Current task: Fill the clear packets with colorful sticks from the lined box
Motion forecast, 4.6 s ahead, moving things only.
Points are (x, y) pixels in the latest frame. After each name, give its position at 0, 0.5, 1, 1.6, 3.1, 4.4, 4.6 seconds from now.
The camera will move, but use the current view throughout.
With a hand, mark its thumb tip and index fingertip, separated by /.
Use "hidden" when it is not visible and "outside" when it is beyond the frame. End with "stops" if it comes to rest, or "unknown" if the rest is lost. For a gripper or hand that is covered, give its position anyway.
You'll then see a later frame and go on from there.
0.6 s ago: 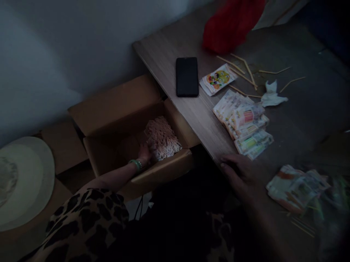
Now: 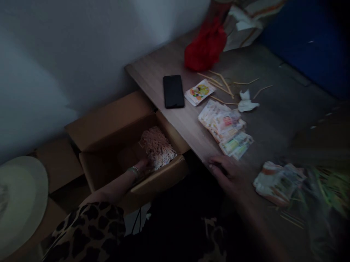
bundle of filled packets: (225, 128) (225, 128) (225, 128) (223, 126) (228, 144) (144, 153) (144, 152)
right hand: (211, 164)/(207, 162) (210, 164)/(205, 162) (244, 160)/(236, 163) (228, 135)/(231, 136) (223, 159)/(230, 131) (169, 156)/(168, 135) (192, 142)/(193, 130)

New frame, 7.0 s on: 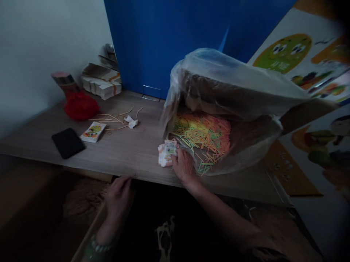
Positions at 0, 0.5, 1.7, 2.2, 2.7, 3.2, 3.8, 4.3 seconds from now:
clear printed packet: (170, 148) (168, 147) (184, 160) (182, 155) (207, 162) (188, 152) (193, 153) (188, 158)
bunch of orange and yellow sticks: hidden hidden hidden hidden hidden hidden (210, 141) (198, 150)
left hand: (130, 180)/(132, 178) (166, 159)/(165, 159) (180, 161)/(186, 158) (182, 155)/(183, 155) (201, 158)/(205, 157) (188, 154)/(189, 152) (193, 156)/(195, 157) (192, 156)/(189, 153)
right hand: (173, 156)/(173, 154) (178, 153)/(175, 147) (194, 132)/(190, 132) (199, 127)/(198, 126) (193, 147)/(189, 147) (203, 144)/(202, 146) (204, 142)/(203, 140) (196, 152)/(195, 152)

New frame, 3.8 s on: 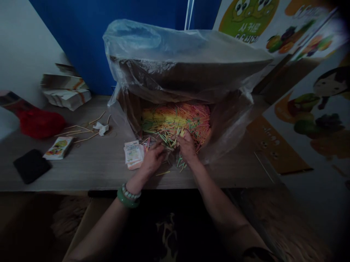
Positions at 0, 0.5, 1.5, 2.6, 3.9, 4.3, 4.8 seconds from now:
clear printed packet: (165, 151) (154, 159) (147, 193) (151, 205) (149, 217) (155, 218) (148, 244)
bunch of orange and yellow sticks: (181, 134) (174, 145) (172, 149) (161, 185) (159, 208) (166, 216) (144, 239)
left hand: (166, 153)/(168, 154) (159, 155)/(158, 151) (154, 179)/(152, 175) (159, 189)/(158, 183) (153, 193)/(153, 192) (157, 198)/(156, 196) (156, 211)/(143, 221)
right hand: (174, 137)/(174, 134) (171, 148)/(171, 148) (173, 151)/(171, 151) (162, 173)/(164, 173) (164, 197)/(164, 193) (172, 203)/(174, 199) (147, 228)/(145, 221)

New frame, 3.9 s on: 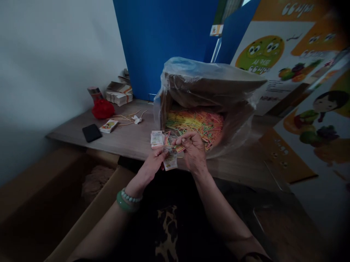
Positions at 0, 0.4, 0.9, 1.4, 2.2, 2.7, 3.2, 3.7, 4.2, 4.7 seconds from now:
clear printed packet: (170, 159) (173, 163) (169, 170) (170, 166) (168, 137) (162, 137) (145, 138) (141, 139) (140, 142) (140, 142)
clear printed packet: hidden hidden hidden hidden hidden hidden (154, 132) (160, 136) (167, 129) (168, 134)
bunch of orange and yellow sticks: (180, 147) (183, 150) (170, 156) (173, 152) (173, 132) hidden hidden hidden hidden hidden
left hand: (173, 152)/(172, 156) (174, 158)/(173, 159) (173, 163)/(163, 169) (175, 159)/(165, 164) (170, 128)/(172, 131) (163, 131)/(164, 134) (146, 131)/(148, 133) (142, 135)/(142, 133) (170, 130)/(168, 130) (172, 136)/(170, 136)
right hand: (184, 138)/(184, 141) (189, 140)/(190, 142) (174, 146)/(172, 149) (174, 142)/(174, 144) (174, 135)/(173, 134) (166, 137)/(167, 140) (162, 138)/(162, 141) (166, 140)/(165, 142) (180, 136)/(176, 137) (182, 137)/(182, 137)

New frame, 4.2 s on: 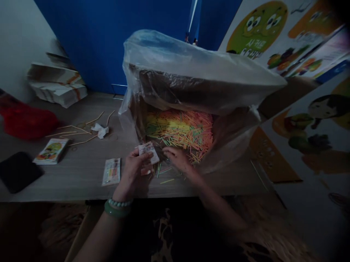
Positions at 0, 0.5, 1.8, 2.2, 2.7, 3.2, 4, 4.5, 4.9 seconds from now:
clear printed packet: (149, 153) (152, 160) (149, 160) (166, 143) (155, 152) (149, 161) (159, 168) stops
bunch of green sticks: hidden hidden hidden hidden (167, 133) (169, 137) (168, 145) (163, 148) (161, 151)
left hand: (153, 153)/(151, 149) (159, 161)/(155, 156) (155, 158)/(152, 156) (167, 144)/(166, 146) (159, 149)/(156, 147) (155, 156)/(154, 156) (163, 161)/(159, 163) (166, 162)/(162, 164) (164, 161)/(156, 168)
right hand: (167, 152)/(162, 153) (169, 147)/(168, 146) (161, 137)/(159, 137) (155, 137)/(155, 140) (164, 135)/(163, 134) (169, 130)/(169, 130) (171, 135)/(171, 137) (166, 140)/(166, 142) (165, 141)/(164, 143)

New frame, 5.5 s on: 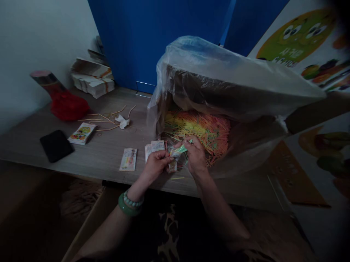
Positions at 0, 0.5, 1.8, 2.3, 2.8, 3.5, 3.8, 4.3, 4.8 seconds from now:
clear printed packet: (172, 161) (174, 161) (134, 157) (128, 152) (127, 155) stops
clear printed packet: hidden hidden (157, 148) (159, 147) (167, 158) (170, 157) (170, 157) (177, 153) (172, 158)
left hand: (177, 157)/(170, 163) (176, 157)/(172, 162) (138, 151)/(138, 153) (130, 149)/(126, 144) (172, 157)/(170, 155) (176, 158)/(173, 157) (173, 158)/(172, 156) (180, 154)/(182, 152) (177, 157)/(175, 157)
right hand: (184, 141)/(184, 143) (177, 144)/(177, 145) (158, 155)/(163, 151) (164, 151)/(162, 151) (203, 144)/(198, 141) (197, 133)/(193, 132) (175, 156)/(171, 154) (179, 152)/(177, 151) (178, 154)/(175, 154)

